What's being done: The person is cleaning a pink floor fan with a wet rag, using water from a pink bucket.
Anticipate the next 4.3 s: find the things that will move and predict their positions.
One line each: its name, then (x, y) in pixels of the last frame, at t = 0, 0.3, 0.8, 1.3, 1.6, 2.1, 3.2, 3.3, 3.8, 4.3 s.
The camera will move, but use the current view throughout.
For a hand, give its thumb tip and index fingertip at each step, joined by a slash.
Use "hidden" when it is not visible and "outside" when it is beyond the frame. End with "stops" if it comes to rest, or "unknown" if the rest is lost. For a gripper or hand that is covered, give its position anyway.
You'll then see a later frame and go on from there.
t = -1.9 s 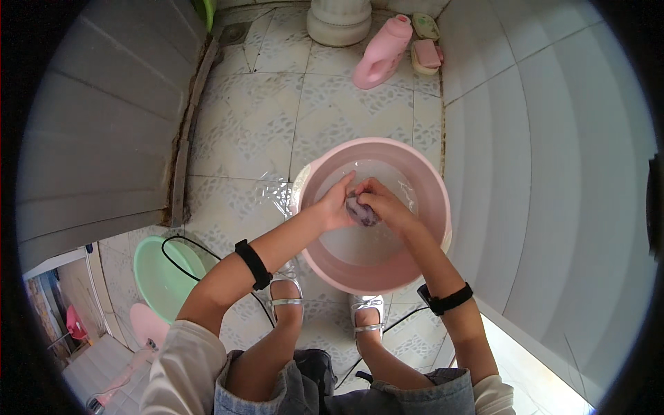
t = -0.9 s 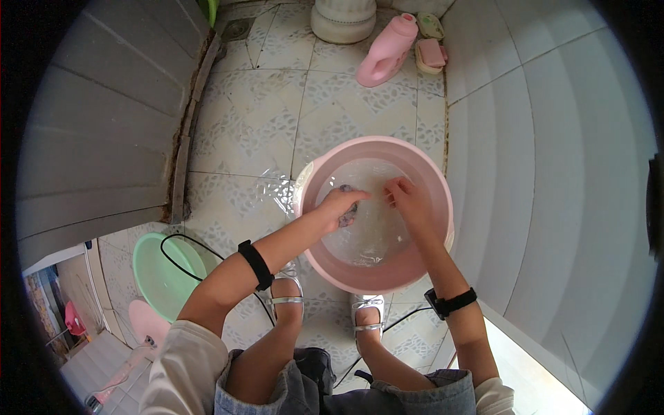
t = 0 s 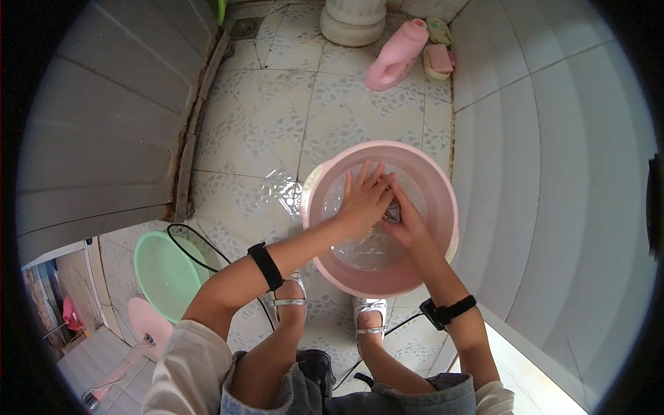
gray-purple rag: (392, 210) (385, 206) (402, 217) (402, 223) (383, 212) (366, 201) (376, 190) (374, 186) (291, 159) (281, 194)
left hand: (384, 195)/(388, 174) (369, 171)/(379, 167) (357, 155)/(379, 160) (368, 175)/(379, 180) (379, 188)/(395, 198) (382, 187)/(382, 195) (375, 150)/(390, 160) (372, 143)/(383, 157) (264, 139)/(273, 128) (271, 201)/(273, 186)
right hand: (397, 184)/(382, 177) (384, 200)/(382, 179) (400, 196)/(398, 191) (408, 192)/(409, 209) (399, 184)/(385, 193) (402, 186)/(394, 175) (389, 203)/(382, 191) (390, 199)/(383, 186) (307, 164)/(315, 159) (269, 187)/(281, 184)

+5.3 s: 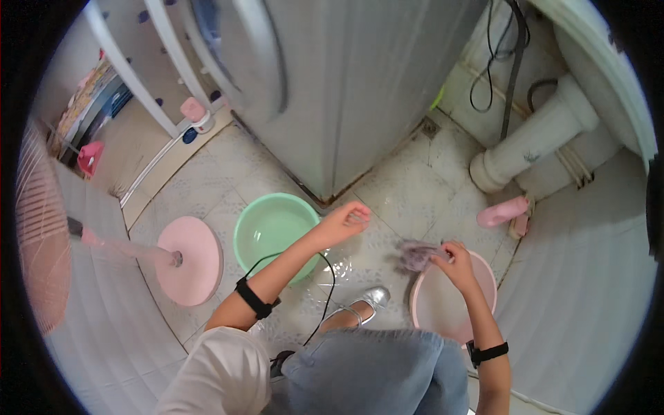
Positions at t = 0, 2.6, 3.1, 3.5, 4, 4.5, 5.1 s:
gray-purple rag: (420, 255) (277, 220) (198, 236) (197, 253) hidden hidden hidden
left hand: (363, 226)/(366, 215) (244, 376)/(245, 374) (165, 309)/(169, 306) (141, 253)/(131, 241) (139, 226)/(132, 218) (141, 226)/(134, 215) (136, 223)/(130, 210)
right hand: (433, 260)/(440, 254) (298, 233)/(303, 203) (191, 234)/(198, 209) (190, 243)/(183, 239) (212, 269)/(210, 267) (191, 272)/(190, 269) (215, 278)/(208, 277)

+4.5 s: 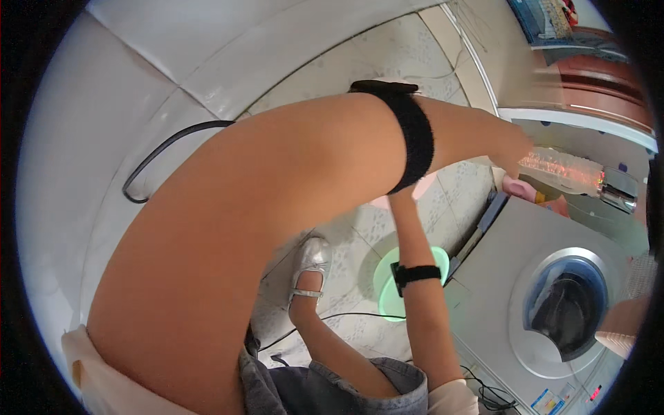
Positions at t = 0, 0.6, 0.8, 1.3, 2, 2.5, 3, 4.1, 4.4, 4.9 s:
gray-purple rag: hidden hidden (359, 188) hidden hidden hidden hidden (354, 145) (361, 156) (364, 135)
left hand: (509, 180)/(515, 150) (518, 177)/(519, 137) (513, 182)/(518, 139) (513, 178)/(513, 144) (511, 180)/(512, 151) (506, 171)/(510, 165) (504, 173)/(509, 162) (400, 106)/(419, 105) (346, 115)/(367, 102) (333, 131)/(323, 110)
right hand: (383, 157)/(384, 150) (363, 182)/(361, 166) (369, 181)/(368, 159) (363, 151)/(363, 141) (360, 134)/(365, 123) (356, 121)/(360, 101) (349, 155)/(347, 144) (361, 138)/(358, 124) (369, 157)/(367, 134) (367, 127)/(361, 104)

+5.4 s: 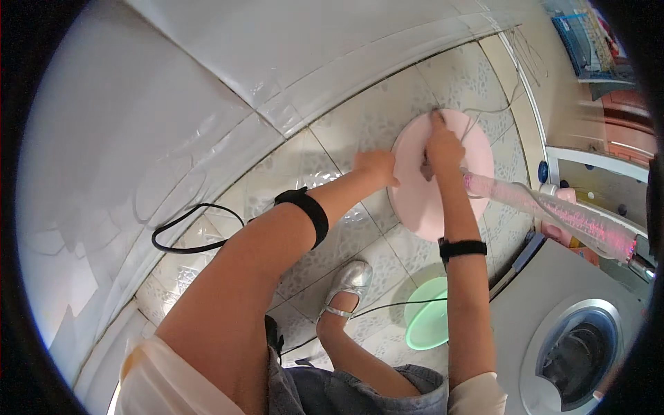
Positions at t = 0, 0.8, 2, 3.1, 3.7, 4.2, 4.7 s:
gray-purple rag: (430, 151) (441, 227) (420, 236) (441, 238) (431, 248) (451, 241) (461, 231)
right hand: (437, 135)/(436, 116) (441, 226)/(466, 209) (431, 227)/(440, 205) (441, 238)/(456, 219) (434, 250)/(450, 233) (455, 238)/(468, 221) (467, 219)/(476, 200)

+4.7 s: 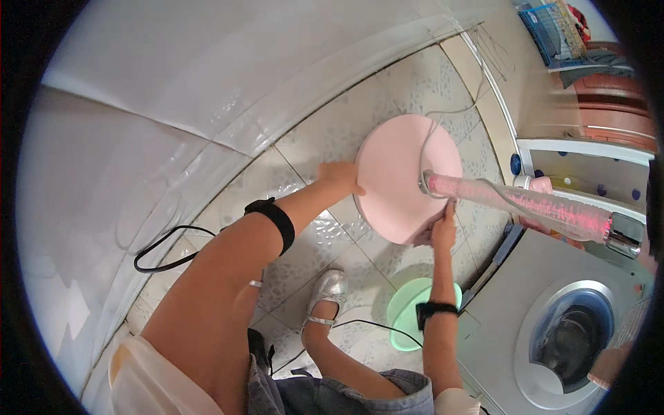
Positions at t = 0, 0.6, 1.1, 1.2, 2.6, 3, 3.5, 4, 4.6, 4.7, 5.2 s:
gray-purple rag: (431, 231) (446, 175) (449, 140) (458, 142) (518, 393) (409, 392) (369, 403) stops
pink plastic basin: hidden hidden hidden hidden (333, 387) (333, 387) (333, 387) (340, 382) (360, 365) (362, 367) (365, 380)
left hand: (365, 195)/(350, 184) (366, 195)/(350, 186) (364, 193)/(347, 188) (368, 195)/(351, 188) (484, 364)/(518, 320) (463, 325)/(469, 302) (458, 311)/(463, 293) (470, 273)/(478, 254) (454, 248)/(460, 227) (448, 240)/(451, 218) (432, 237)/(432, 213)
right hand: (443, 219)/(451, 200) (440, 183)/(444, 165) (440, 162)/(442, 135) (455, 159)/(455, 138) (511, 357)/(544, 320) (409, 385)/(425, 378) (330, 383)/(331, 377) (336, 367)/(349, 364) (338, 345)/(356, 339) (339, 347)/(357, 342) (279, 394)/(288, 383)

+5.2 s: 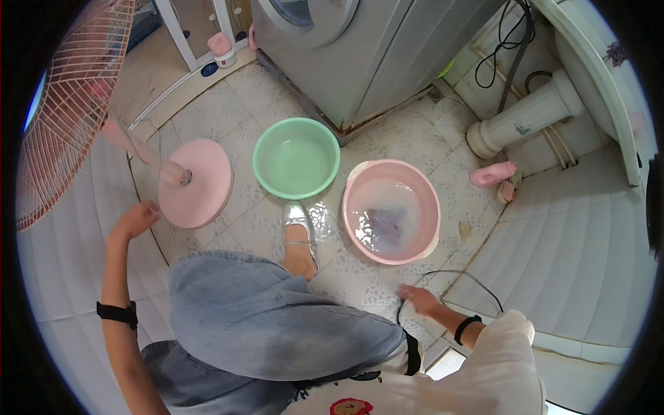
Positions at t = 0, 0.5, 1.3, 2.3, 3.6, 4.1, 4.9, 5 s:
gray-purple rag: (383, 226) (383, 226) (391, 215) (418, 243) (391, 204) (400, 210) (392, 171) (378, 159)
left hand: (156, 216)/(154, 213) (159, 210)/(158, 204) (163, 210)/(162, 204) (155, 207)/(154, 199) (194, 165)/(193, 163) (207, 150)/(207, 144) (198, 152)/(198, 148) (200, 149)/(201, 145)
right hand: (414, 302)/(398, 291) (403, 218)/(401, 207) (387, 238)/(383, 224) (416, 229)/(425, 219) (399, 195)/(401, 200) (406, 196)/(406, 200) (396, 155)/(395, 161) (386, 145)/(384, 150)

